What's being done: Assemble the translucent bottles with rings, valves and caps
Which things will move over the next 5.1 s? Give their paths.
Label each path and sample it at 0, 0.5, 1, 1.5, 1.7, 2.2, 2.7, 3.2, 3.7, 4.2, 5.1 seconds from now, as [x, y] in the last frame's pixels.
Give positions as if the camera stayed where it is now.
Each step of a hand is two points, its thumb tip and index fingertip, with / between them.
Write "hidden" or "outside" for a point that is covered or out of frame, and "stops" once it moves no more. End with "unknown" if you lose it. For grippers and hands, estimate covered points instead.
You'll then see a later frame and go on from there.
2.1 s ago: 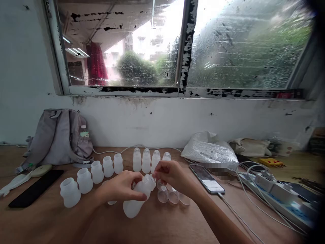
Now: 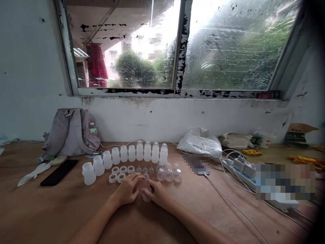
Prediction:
translucent screw ring: [146, 196] [147, 192] [134, 174] stops
clear nipple valve: [145, 185] [151, 159] [152, 174] stops
translucent bottle: [140, 152] [140, 152] [140, 152] [140, 152] [140, 152] [140, 152] [140, 152] [144, 150] [149, 154] [152, 161] [137, 173]
clear dome cap: [140, 143] [140, 143] [140, 143] [140, 143] [140, 143] [140, 143] [141, 141] [142, 138] [152, 150] [155, 156] [156, 160]
left hand: [137, 189]/[146, 179] [145, 197]/[148, 191] [136, 179]/[135, 174] [133, 178]/[131, 172] [133, 178]/[131, 171] [133, 169]/[132, 163] [143, 143]/[142, 139] [145, 140]/[142, 135] [159, 154]/[155, 144] [158, 163]/[154, 159] [151, 172]/[152, 171]
right hand: [144, 189]/[150, 192] [151, 158]/[152, 157] [154, 176]/[152, 174] [156, 173]/[153, 174] [156, 172]/[154, 174] [155, 163]/[156, 165] [159, 158]/[159, 159] [157, 149]/[156, 147] [156, 147]/[154, 148] [157, 146]/[158, 151] [160, 151]/[166, 161]

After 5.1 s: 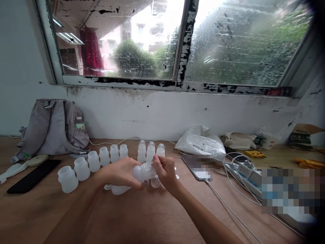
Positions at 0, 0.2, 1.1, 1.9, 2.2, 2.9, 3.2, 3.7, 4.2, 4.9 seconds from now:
translucent bottle: [124, 183] [123, 186] [110, 174] [117, 178] [134, 167] [145, 171] [138, 194] [139, 189] [130, 174] [129, 155]
clear dome cap: [148, 171] [147, 174] [150, 164] [179, 194] stops
translucent screw ring: [139, 174] [138, 178] [120, 170] [127, 175] [139, 163] [150, 163] [150, 165] [152, 160] [147, 156] [151, 155]
clear nipple valve: hidden hidden [128, 165] [135, 172] [145, 158] [154, 159] [153, 157] [154, 154] [151, 151] [152, 147]
left hand: [141, 187]/[142, 184] [139, 191]/[138, 188] [112, 182]/[112, 176] [118, 187]/[115, 181] [140, 172]/[133, 168] [155, 179]/[148, 174] [154, 184]/[155, 185] [158, 178]/[155, 179] [147, 158]/[151, 158] [134, 148]/[130, 144]
right hand: [154, 157]/[162, 170] [153, 159]/[161, 172] [150, 155]/[154, 168] [177, 191]/[177, 184] [141, 161]/[143, 159] [143, 157]/[152, 162] [147, 168]/[147, 160] [156, 145]/[157, 152] [155, 148]/[152, 144] [157, 147]/[153, 145]

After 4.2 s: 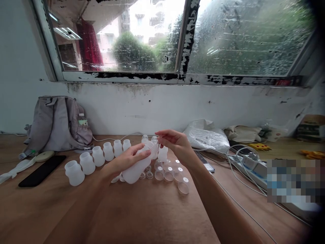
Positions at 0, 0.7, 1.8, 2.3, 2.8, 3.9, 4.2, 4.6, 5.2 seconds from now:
translucent bottle: [136, 167] [133, 149] [135, 149] stops
translucent screw ring: [152, 149] [155, 148] [151, 199] [146, 201] [139, 196] [99, 193] [100, 191] [100, 190] hidden
clear nipple valve: [156, 144] [156, 141] [150, 192] [146, 192] [142, 192] [134, 185] stops
left hand: [152, 150]/[155, 151] [137, 143]/[134, 139] [133, 155]/[132, 147] [133, 196]/[137, 193] [136, 207]/[143, 196] [98, 196]/[100, 194] [98, 196]/[101, 191] [99, 195]/[101, 190] [146, 139]/[145, 135]
right hand: [159, 140]/[156, 137] [161, 140]/[157, 138] [151, 190]/[147, 189] [152, 199]/[146, 194] [148, 197]/[144, 194] [139, 187]/[137, 183] [141, 186]/[139, 185] [141, 184]/[141, 185] [149, 180]/[145, 180]

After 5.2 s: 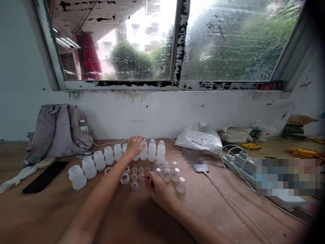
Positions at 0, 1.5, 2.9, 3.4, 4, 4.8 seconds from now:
translucent bottle: [144, 151] [151, 217] [142, 203] [133, 200] stops
clear dome cap: [144, 142] hidden [168, 183] hidden hidden hidden
translucent screw ring: hidden [154, 191] [144, 179] [138, 174] [141, 175] [142, 175]
clear nipple valve: hidden [155, 184] [146, 175] [140, 169] [143, 170] [144, 170]
left hand: [144, 143]/[144, 139] [157, 221]/[161, 207] [149, 203]/[149, 195] [134, 196]/[143, 192] [135, 196]/[145, 193] [136, 189]/[146, 192]

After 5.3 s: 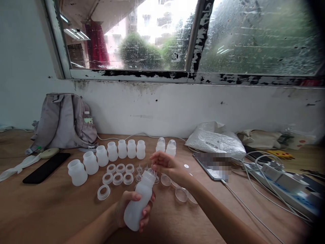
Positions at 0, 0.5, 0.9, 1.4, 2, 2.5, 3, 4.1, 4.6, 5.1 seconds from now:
translucent bottle: [139, 205] [140, 183] [140, 182] [156, 164] [149, 153] stops
translucent screw ring: [149, 178] [156, 195] [156, 197] [156, 197] [155, 200] [156, 198] [154, 205] [119, 200] [114, 191] [117, 191]
clear nipple valve: [151, 171] [155, 189] [156, 194] [156, 194] [156, 197] [157, 194] hidden [153, 197] [149, 193] [148, 189]
left hand: [141, 197]/[153, 200] [144, 184]/[146, 178] [145, 184]/[143, 172] [153, 194]/[145, 172] [156, 206]/[160, 189] [154, 205]/[157, 190] [156, 213]/[158, 204] [118, 208]/[123, 194] [112, 195]/[116, 177] [121, 187]/[125, 173]
right hand: [154, 167]/[152, 161] [152, 184]/[148, 182] [153, 177]/[151, 172] [160, 156]/[161, 158] [151, 148]/[151, 148] [151, 184]/[155, 181] [153, 202]/[156, 202] [155, 201]/[153, 191] [160, 200]/[150, 200] [157, 201]/[147, 196]

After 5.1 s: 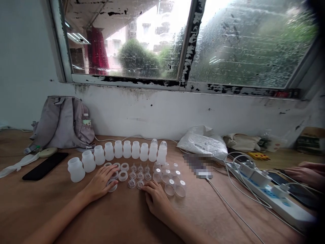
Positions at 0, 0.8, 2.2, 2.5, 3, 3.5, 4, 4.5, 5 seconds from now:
translucent bottle: [153, 151] [153, 151] [141, 179] [142, 187] [147, 198] [145, 200] [133, 177] [134, 178] [135, 180]
clear dome cap: [154, 142] [154, 142] [160, 168] [159, 177] [167, 188] [169, 185] [158, 186] stops
left hand: [116, 181]/[121, 170] [119, 178]/[124, 168] [142, 194]/[136, 171] [142, 195]/[142, 177] [147, 192]/[155, 196] [143, 185]/[156, 209] [130, 172]/[141, 172] [132, 173]/[142, 174] [135, 175]/[143, 178]
right hand: [148, 193]/[140, 190] [148, 193]/[140, 190] [158, 167]/[160, 161] [156, 174]/[155, 171] [165, 173]/[166, 186] [174, 169]/[170, 177] [156, 182]/[156, 180] [156, 180]/[153, 172] [155, 178]/[153, 171]

